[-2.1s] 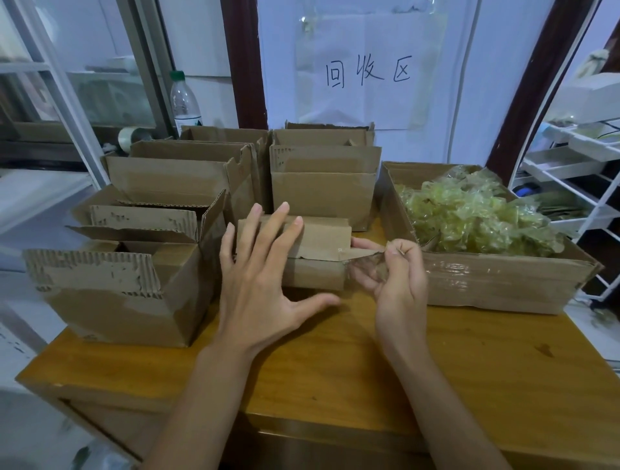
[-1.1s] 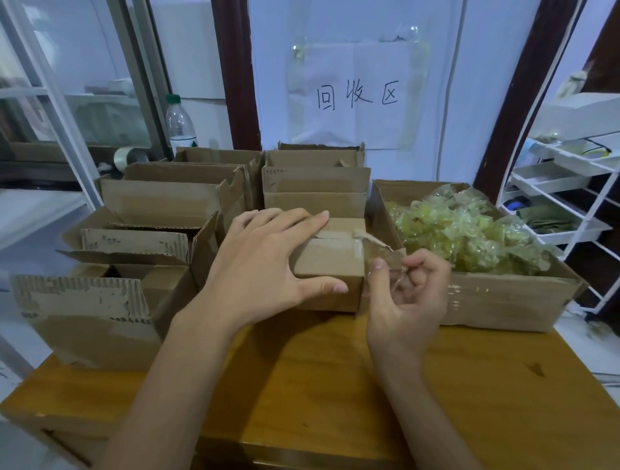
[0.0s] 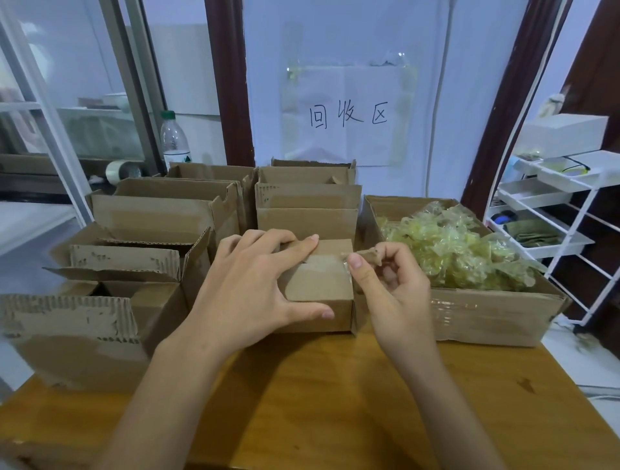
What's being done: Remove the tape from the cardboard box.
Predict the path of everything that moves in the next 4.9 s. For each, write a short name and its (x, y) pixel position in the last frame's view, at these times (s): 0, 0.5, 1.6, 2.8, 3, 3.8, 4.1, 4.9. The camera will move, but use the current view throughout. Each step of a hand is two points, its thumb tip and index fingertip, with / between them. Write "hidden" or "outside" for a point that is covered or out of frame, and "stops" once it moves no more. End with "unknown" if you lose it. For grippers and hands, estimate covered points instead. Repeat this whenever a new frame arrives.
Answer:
small cardboard box: (302, 284) (299, 286) (295, 294) (294, 294) (294, 294) (295, 291) (293, 285) (288, 270)
strip of clear tape with brown paper residue: (364, 258) (360, 274) (353, 281) (355, 287) (359, 292) (367, 285) (368, 278) (452, 207)
left hand: (335, 306)/(314, 230) (327, 310)/(309, 236) (326, 311)/(308, 246) (326, 315)/(307, 248) (324, 314)/(307, 246) (328, 302)/(311, 237) (326, 281)/(316, 226) (410, 225)/(420, 202)
right hand: (352, 257)/(364, 266) (360, 261)/(371, 269) (357, 280)/(355, 263) (357, 281)/(348, 291) (356, 287)/(353, 298) (353, 282)/(359, 293) (355, 282)/(369, 257) (455, 211)/(454, 211)

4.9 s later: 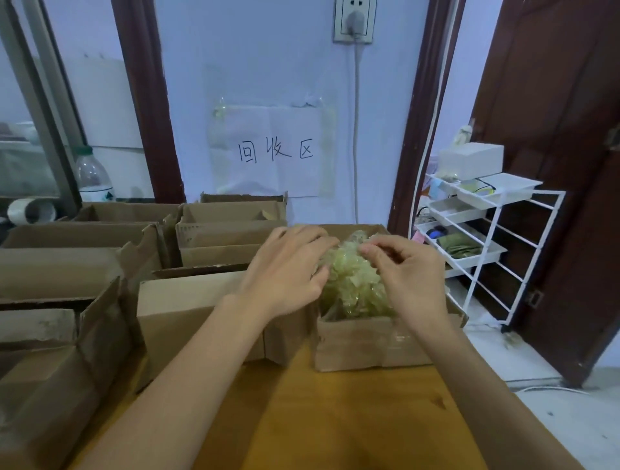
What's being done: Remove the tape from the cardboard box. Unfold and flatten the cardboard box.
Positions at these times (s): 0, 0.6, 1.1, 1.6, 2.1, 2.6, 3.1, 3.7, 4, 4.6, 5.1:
small cardboard box: (208, 315) (208, 315) (208, 315) (208, 315) (208, 315) (221, 323) (235, 309) (235, 304) (237, 304) (234, 315) (227, 326)
left hand: (326, 260)/(335, 237) (337, 233)/(335, 220) (337, 234)/(334, 219) (266, 247)/(263, 219) (210, 262)/(207, 240) (204, 300)/(204, 263) (205, 290)/(208, 260) (208, 294)/(209, 263) (208, 299)/(206, 267) (189, 301)/(186, 266) (184, 323)/(171, 270)
right hand: (361, 246)/(360, 246) (360, 217)/(358, 210) (366, 218)/(358, 208) (295, 252)/(287, 249) (241, 253)/(235, 243) (235, 272)/(253, 257) (251, 270)/(259, 251) (254, 276)/(259, 258) (257, 283)/(261, 262) (258, 291)/(261, 271) (253, 294)/(260, 280)

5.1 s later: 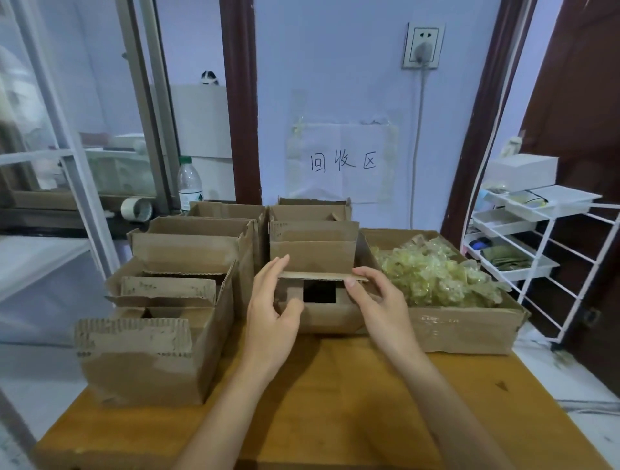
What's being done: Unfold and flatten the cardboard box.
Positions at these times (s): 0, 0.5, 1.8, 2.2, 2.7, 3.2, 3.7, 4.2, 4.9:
small cardboard box: (322, 303) (320, 311) (324, 306) (324, 306) (322, 309) (323, 317) (330, 326) (331, 341) (331, 348)
left hand: (295, 296)/(290, 254) (299, 304)/(281, 264) (302, 306)/(297, 279) (311, 312)/(280, 266) (299, 318)/(294, 277) (291, 320)/(289, 263) (295, 325)/(296, 268) (316, 358)/(308, 284) (279, 324)/(265, 303)
right hand: (348, 277)/(350, 268) (352, 283)/(352, 285) (331, 308)/(358, 282) (338, 306)/(358, 285) (344, 306)/(353, 287) (369, 308)/(357, 281) (394, 287)/(367, 289) (349, 326)/(353, 328) (362, 333)/(359, 327)

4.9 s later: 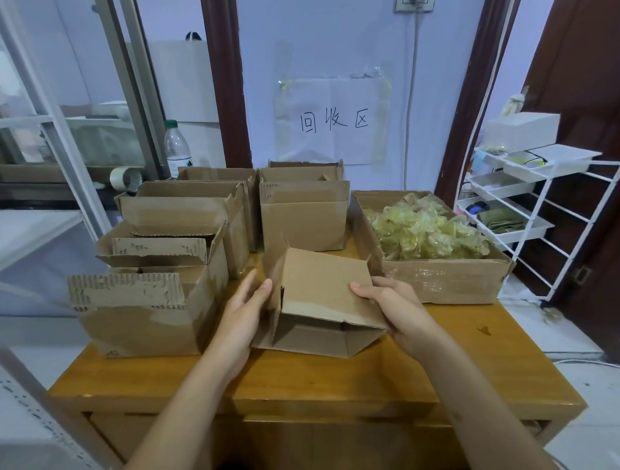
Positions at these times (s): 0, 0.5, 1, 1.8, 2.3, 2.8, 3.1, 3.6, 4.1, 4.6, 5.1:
small cardboard box: (322, 302) (316, 301) (317, 298) (301, 300) (289, 300) (312, 317) (311, 307) (308, 292) (317, 299) stops
left hand: (270, 279)/(257, 261) (279, 287)/(281, 288) (284, 298)/(275, 285) (264, 297)/(252, 288) (270, 303)/(244, 304) (294, 308)/(302, 299) (308, 314)/(305, 285) (312, 300)/(305, 276) (310, 232)/(306, 211) (287, 211)/(253, 185) (288, 224)/(257, 200)
right hand: (350, 286)/(348, 281) (342, 296)/(347, 280) (349, 313)/(356, 285) (355, 306)/(370, 282) (304, 309)/(323, 286) (324, 324)/(323, 291) (336, 309)/(323, 284) (319, 293)/(327, 272) (310, 254)/(319, 230) (324, 213)/(346, 197) (319, 205)/(335, 199)

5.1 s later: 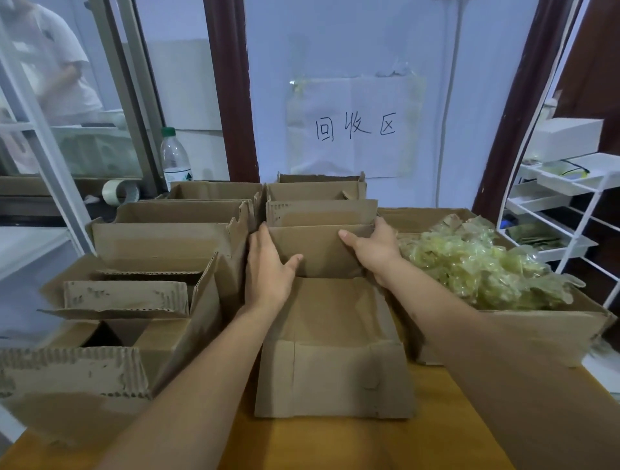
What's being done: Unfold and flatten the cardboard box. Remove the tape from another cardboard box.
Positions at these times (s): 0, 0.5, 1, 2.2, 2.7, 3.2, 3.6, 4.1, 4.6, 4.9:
larger taped cardboard box: (320, 236) (327, 227) (338, 192) (355, 305) (358, 326) (363, 320) (342, 300) (345, 325) (341, 336) (332, 344)
crinkled strip of clear yellowish tape: hidden hidden hidden (341, 353) (341, 345) (363, 323) (362, 297) (399, 316) (392, 323) (371, 326)
left hand: (300, 251)/(263, 221) (306, 240)/(265, 212) (316, 207)/(269, 171) (247, 295)/(273, 285) (279, 317)/(256, 265) (353, 440)/(292, 241) (345, 401)/(276, 222) (369, 394)/(315, 263) (362, 410)/(300, 275) (349, 435)/(286, 286)
right hand: (338, 229)/(358, 220) (354, 215)/(365, 212) (373, 179)/(382, 175) (405, 326)/(429, 264) (431, 300)/(432, 274) (472, 271)/(438, 259) (465, 267)/(497, 242) (382, 333)/(405, 300) (412, 326)/(392, 334) (400, 321)/(397, 315)

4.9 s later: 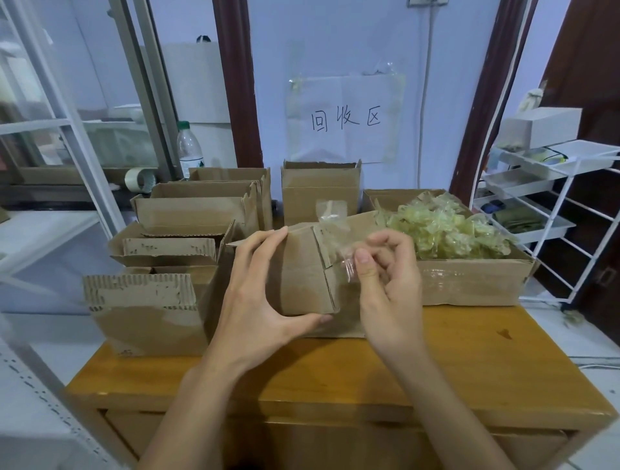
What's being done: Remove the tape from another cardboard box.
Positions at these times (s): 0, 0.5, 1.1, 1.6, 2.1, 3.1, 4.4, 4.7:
crinkled strip of clear yellowish tape: (344, 252) (322, 243) (315, 288) (349, 291) (349, 269) (356, 280) (354, 281) (361, 279)
left hand: (330, 320)/(289, 229) (319, 325)/(282, 235) (298, 277)/(298, 257) (283, 281)/(288, 260) (275, 266)/(285, 251) (292, 281)/(252, 240) (284, 276)/(253, 244) (278, 274)/(248, 244)
right hand: (363, 249)/(360, 243) (338, 263)/(325, 250) (316, 297)/(316, 286) (356, 295)/(355, 282) (353, 276)/(398, 243) (381, 275)/(384, 257) (364, 289)/(363, 268) (373, 284)/(372, 282)

